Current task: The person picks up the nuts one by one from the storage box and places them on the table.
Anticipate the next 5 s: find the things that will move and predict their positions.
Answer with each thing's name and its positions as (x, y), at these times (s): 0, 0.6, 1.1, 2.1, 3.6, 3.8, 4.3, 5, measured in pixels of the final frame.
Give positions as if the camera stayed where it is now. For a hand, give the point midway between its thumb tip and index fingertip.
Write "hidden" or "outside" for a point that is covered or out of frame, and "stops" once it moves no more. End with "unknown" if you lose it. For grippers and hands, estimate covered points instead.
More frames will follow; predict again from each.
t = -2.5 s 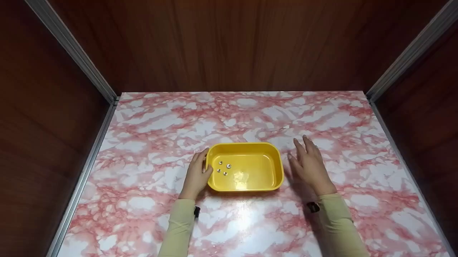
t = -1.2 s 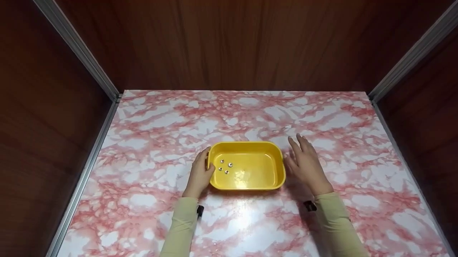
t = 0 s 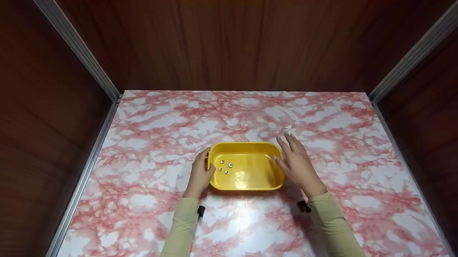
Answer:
right hand: (279, 145) (274, 144) (271, 144) (266, 143) (263, 141) (262, 142) (258, 143) (252, 145)

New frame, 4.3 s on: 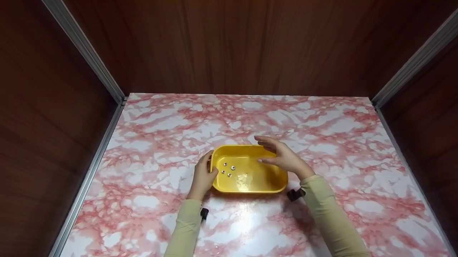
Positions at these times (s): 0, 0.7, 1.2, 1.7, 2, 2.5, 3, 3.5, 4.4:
right hand: (260, 146) (254, 148) (251, 150) (251, 150) (248, 149) (244, 151) (242, 154) (240, 155) (238, 160)

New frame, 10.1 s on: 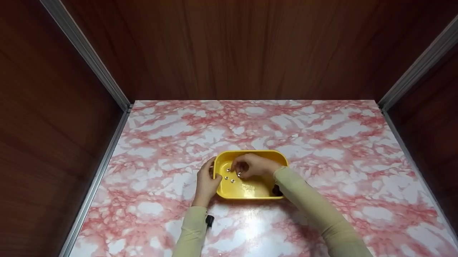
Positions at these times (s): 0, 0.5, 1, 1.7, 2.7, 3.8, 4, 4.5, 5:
large silver hex nut: (239, 174) (241, 173) (240, 171) (240, 169) (241, 170) (259, 168) (262, 168) (272, 166) (280, 163)
right hand: (240, 172) (241, 171) (242, 169) (240, 166) (241, 167) (258, 164) (262, 164) (272, 162) (280, 159)

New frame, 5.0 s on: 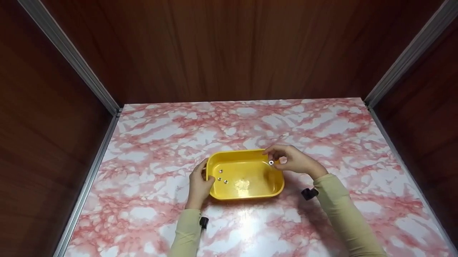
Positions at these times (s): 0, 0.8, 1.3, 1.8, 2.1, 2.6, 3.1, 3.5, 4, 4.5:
large silver hex nut: (271, 162) (282, 161) (287, 160) (288, 160) (288, 161) (287, 163) stops
right hand: (271, 158) (282, 158) (287, 156) (289, 156) (288, 157) (287, 159) stops

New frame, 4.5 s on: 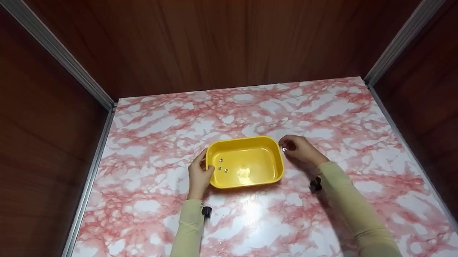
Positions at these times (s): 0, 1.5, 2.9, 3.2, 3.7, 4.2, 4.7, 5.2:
right hand: (284, 146) (286, 143) (297, 146) (298, 146) (293, 144) (286, 140) (280, 139) (275, 139)

